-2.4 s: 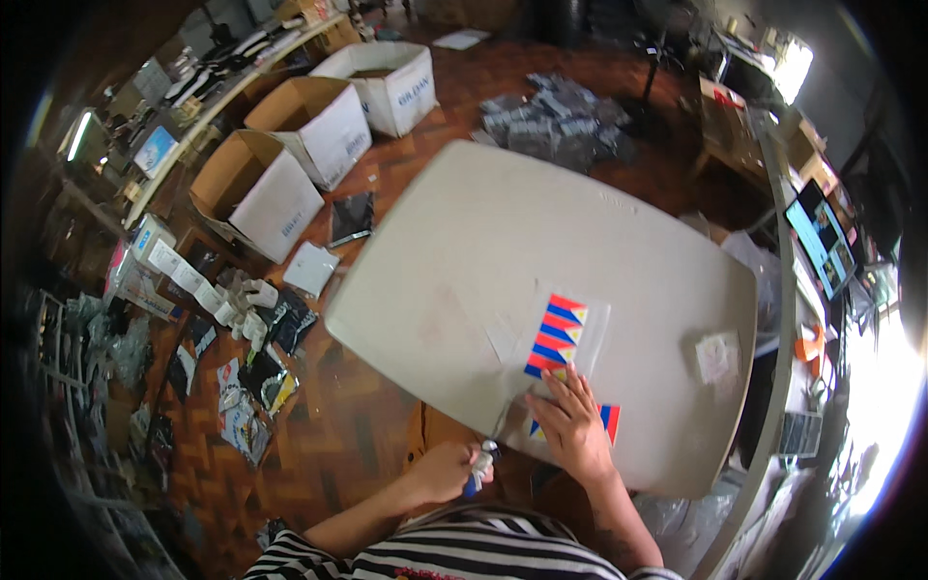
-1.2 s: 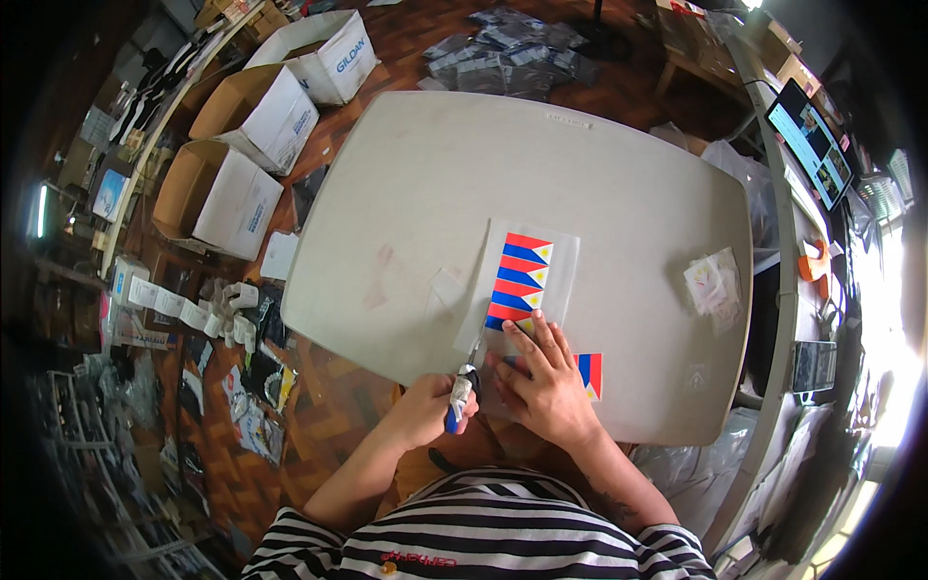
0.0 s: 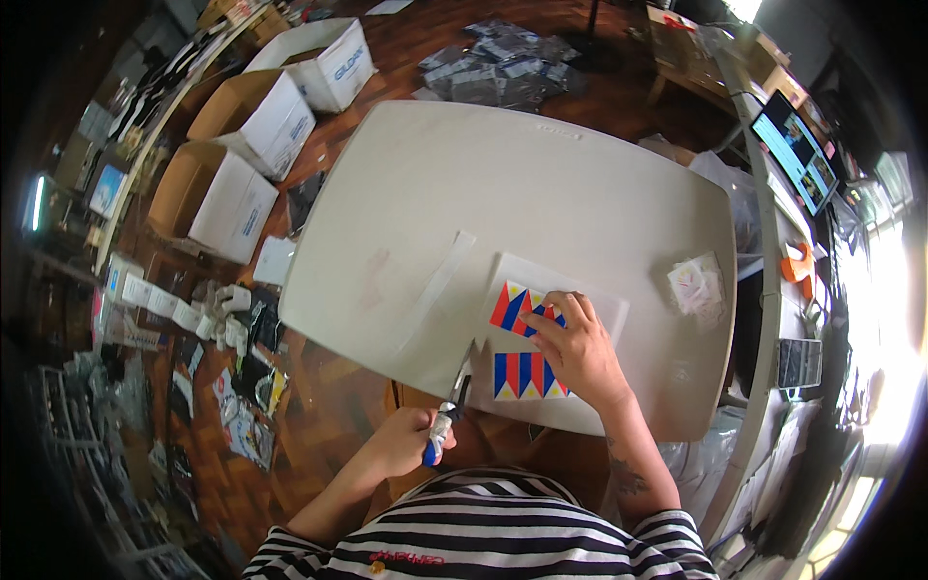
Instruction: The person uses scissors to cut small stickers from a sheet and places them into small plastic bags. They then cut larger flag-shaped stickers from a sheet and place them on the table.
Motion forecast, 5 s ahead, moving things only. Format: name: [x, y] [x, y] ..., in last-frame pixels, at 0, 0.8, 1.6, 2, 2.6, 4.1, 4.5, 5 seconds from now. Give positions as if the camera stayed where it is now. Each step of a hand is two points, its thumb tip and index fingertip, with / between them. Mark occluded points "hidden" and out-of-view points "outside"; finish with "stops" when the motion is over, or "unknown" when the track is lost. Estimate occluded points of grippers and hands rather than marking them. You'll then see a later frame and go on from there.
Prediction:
blue-handled scissors: [447, 415] [468, 400] [470, 391] [462, 342] [458, 413] [472, 372] [491, 298] [454, 388]
single-row flag sticker strip: [542, 315] [532, 316] [534, 317] [532, 314] [529, 309] [521, 307] [530, 299] [538, 307]
left hand: [449, 427]/[446, 446] [479, 414]/[478, 426] [478, 406]/[476, 425] [477, 359]/[475, 372] [453, 428]/[444, 431] [481, 382]/[473, 399] [503, 316]/[497, 326] [464, 400]/[459, 415]
right hand: [538, 338]/[530, 319] [523, 344]/[516, 321] [486, 374]/[496, 330] [498, 364]/[495, 331] [522, 345]/[512, 330] [506, 341]/[530, 279] [510, 343]/[525, 280] [520, 335]/[521, 307]

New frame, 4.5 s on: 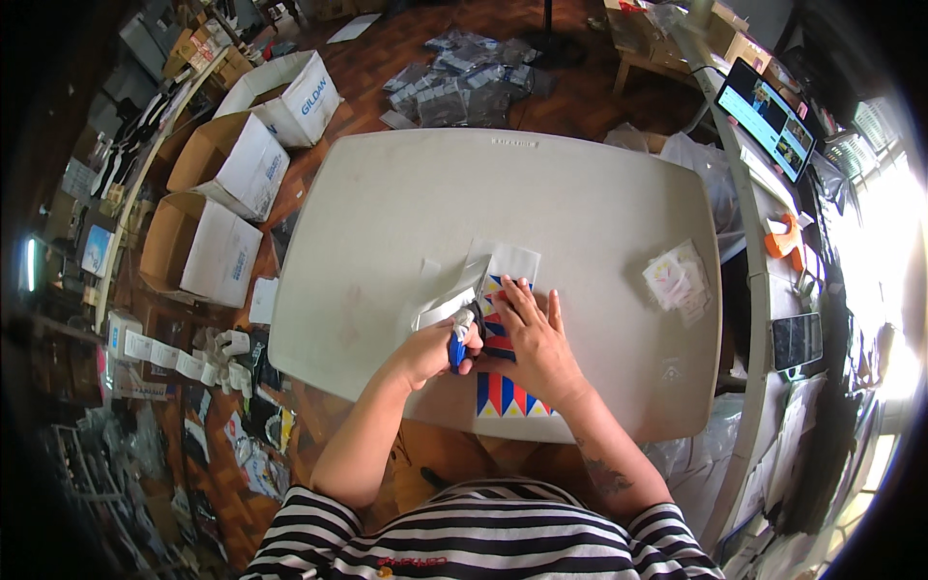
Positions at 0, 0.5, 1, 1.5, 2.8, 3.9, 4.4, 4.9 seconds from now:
blue-handled scissors: [464, 322] [441, 413] [448, 428] [453, 421] [413, 434] [381, 365] [447, 389] [405, 390]
single-row flag sticker strip: [506, 316] [513, 324] [527, 328] [525, 331] [596, 245] stops
single-row flag sticker strip: [521, 396] [521, 396] [521, 396] [521, 396] [524, 398] [552, 258] stops
left hand: [478, 339]/[474, 349] [451, 424]/[450, 437] [444, 440]/[437, 451] [458, 434]/[451, 448] [428, 438]/[422, 427] [403, 360]/[410, 352] [474, 409]/[477, 384] [438, 404]/[440, 378]
right hand: [492, 362]/[497, 299] [498, 355]/[495, 327] [513, 351]/[488, 338] [514, 354]/[486, 338] [514, 395]/[516, 335] [660, 510]/[668, 502] [799, 542]/[811, 547] unknown

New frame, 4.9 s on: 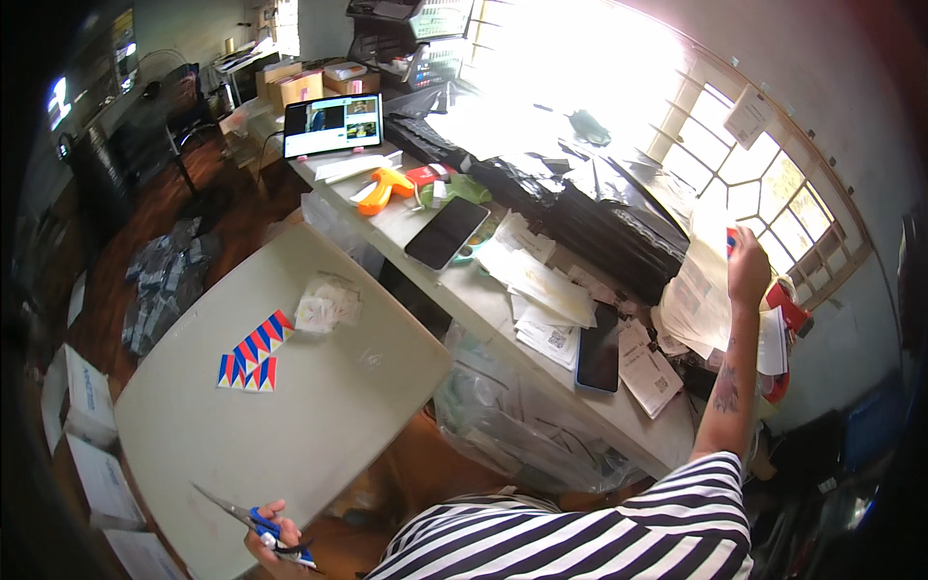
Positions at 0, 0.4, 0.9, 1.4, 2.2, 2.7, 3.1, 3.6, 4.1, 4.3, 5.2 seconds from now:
blue-handled scissors: [261, 526] [286, 556] outside [331, 576] [339, 572] [292, 552] [313, 575] [321, 564] [315, 562] [305, 559] [294, 558]
two-row flag sticker sheet: [713, 258] [265, 546] [240, 459] [256, 473] [262, 470] stops
left hand: [283, 518]/[274, 502] [264, 561]/[237, 544] outside outside [349, 577]/[358, 579] [296, 552]/[314, 556] [319, 577]/outside [328, 569]/[344, 574] [320, 565]/[340, 574] [313, 561]/[331, 568] [304, 558]/[314, 558]
right hand: [736, 244]/[736, 241] [211, 462]/[205, 456] [245, 419]/[221, 398] [305, 523]/[277, 518] [318, 550]/[285, 529] [317, 545]/[288, 530] [306, 528]/[277, 525] [309, 525]/[287, 528] [313, 523]/[286, 530] [316, 523]/[286, 532] [315, 532]/[286, 535]

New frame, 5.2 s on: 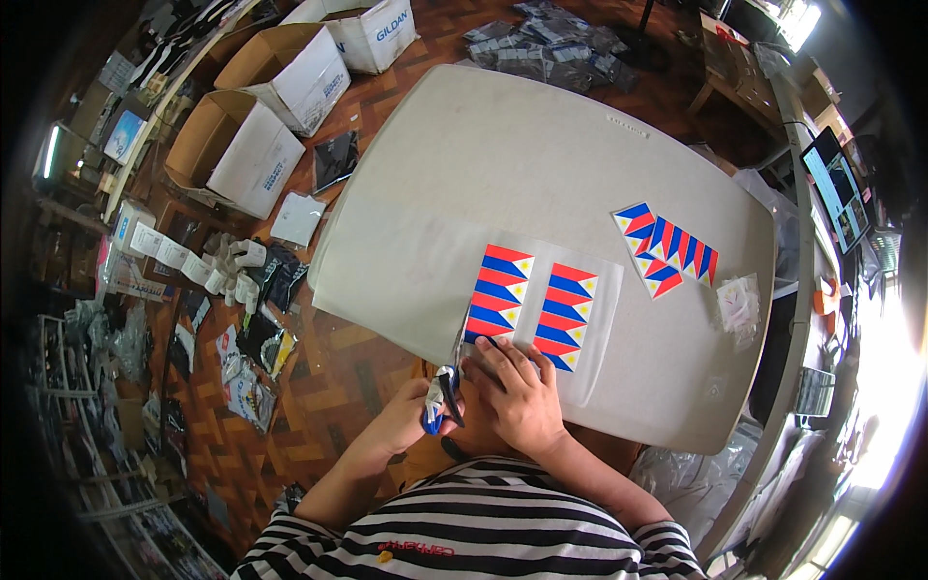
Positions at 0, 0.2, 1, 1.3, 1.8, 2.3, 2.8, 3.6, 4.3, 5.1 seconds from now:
blue-handled scissors: [442, 386] [444, 380] [454, 284] [426, 417] [452, 433] [454, 429] [450, 420] [450, 432] [460, 416] [457, 395]
two-row flag sticker sheet: [531, 307] [532, 307] [520, 304] [528, 329] [528, 316] [528, 317] [513, 352] [530, 317] stops
left hand: [454, 402]/[457, 407] [455, 396]/[456, 403] [459, 301]/[459, 313] [430, 426]/[434, 433] [449, 451]/[448, 457] [455, 449]/[452, 454] [450, 437]/[443, 445] [450, 451]/[427, 451] [463, 430]/[436, 433] [462, 409]/[459, 423]
right hand: [488, 392]/[467, 364] [486, 391]/[468, 363] [491, 393]/[487, 379] [510, 378]/[518, 337] [514, 362]/[521, 322] [498, 386]/[502, 341] [483, 404]/[478, 369] [502, 370]/[513, 319] [499, 363]/[519, 313] [492, 366]/[526, 300]

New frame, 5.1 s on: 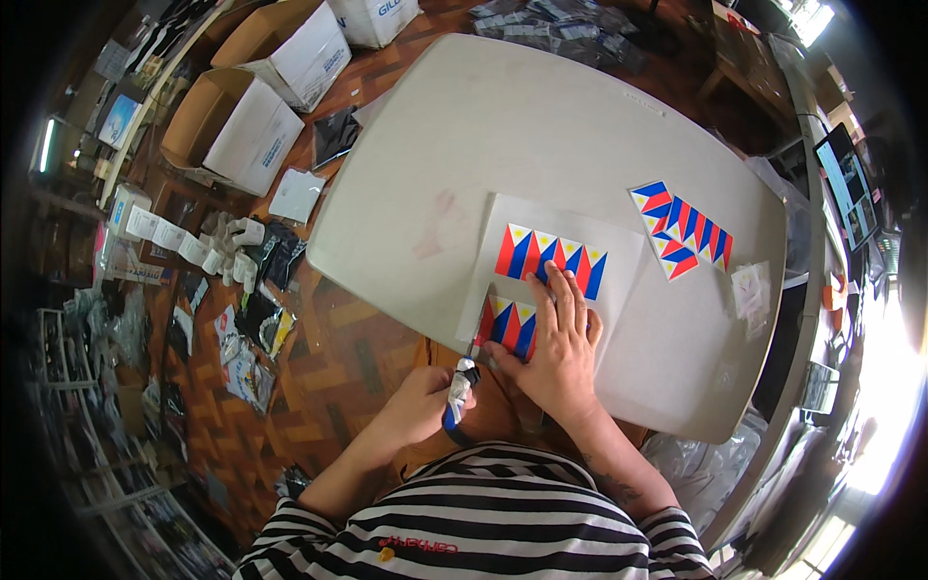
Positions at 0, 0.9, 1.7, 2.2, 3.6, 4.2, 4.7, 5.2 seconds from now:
blue-handled scissors: [464, 377] [481, 250] [473, 420] [473, 421] [493, 367] [500, 289] [469, 401] [485, 406]
two-row flag sticker sheet: [542, 296] [546, 303] [586, 318] [588, 321] [585, 322] [592, 315] [597, 310] [589, 296]
left hand: [470, 392]/[466, 407] [487, 284]/[485, 299] [479, 440]/[473, 443] [480, 437]/[470, 448] [507, 385]/[499, 398] [502, 316]/[503, 327] [468, 424]/[461, 421] [489, 427]/[480, 427]
right hand: [500, 347]/[538, 278] [516, 357]/[538, 292] [562, 366]/[548, 331] [528, 346]/[546, 316] [531, 347]/[552, 296] [546, 362]/[551, 319] [552, 353]/[551, 326] [566, 349]/[546, 329]

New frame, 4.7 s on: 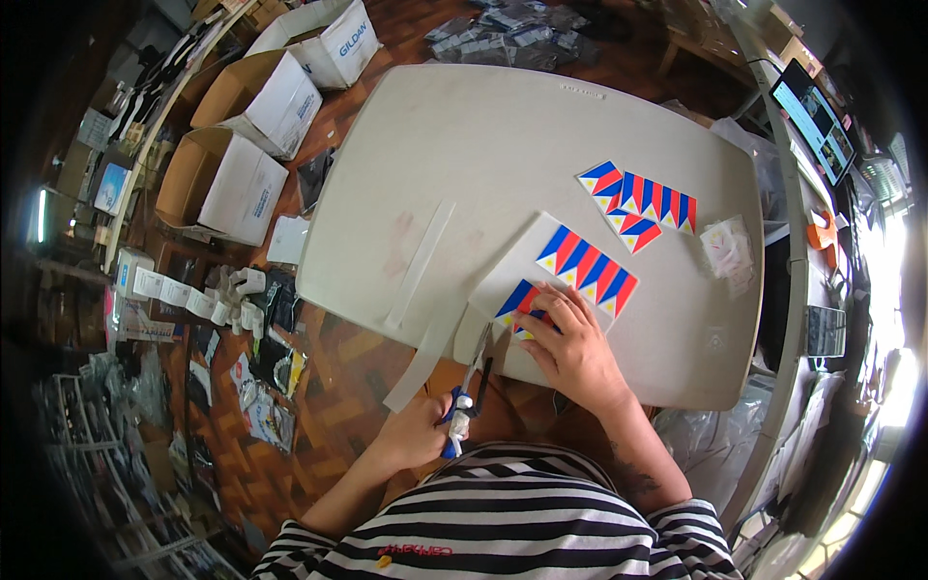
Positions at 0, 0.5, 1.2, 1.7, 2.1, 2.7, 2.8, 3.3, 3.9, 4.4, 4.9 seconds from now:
blue-handled scissors: [463, 403] [478, 405] [478, 401] [481, 350] [490, 298] [473, 422] [473, 440] [506, 427] [507, 423] [515, 414] [533, 382]
two-row flag sticker sheet: [566, 296] [557, 284] [558, 286] [555, 287] [557, 287] [591, 314] [579, 313] [572, 308] stops
left hand: [463, 425]/[459, 423] [484, 425]/[477, 427] [482, 418]/[478, 430] [491, 365]/[488, 380] [503, 308]/[496, 317] [473, 447]/[467, 446] [477, 459]/[469, 461] [503, 444]/[495, 445] [504, 438]/[490, 437] [513, 426]/[501, 433] [537, 402]/[525, 413]
right hand: [529, 344]/[523, 318] [544, 339]/[519, 322] [523, 351]/[514, 334] [522, 357]/[513, 335] [520, 359]/[515, 337] [564, 366]/[572, 332] [569, 363]/[566, 335] [569, 357]/[572, 332] [566, 358]/[574, 328] stops

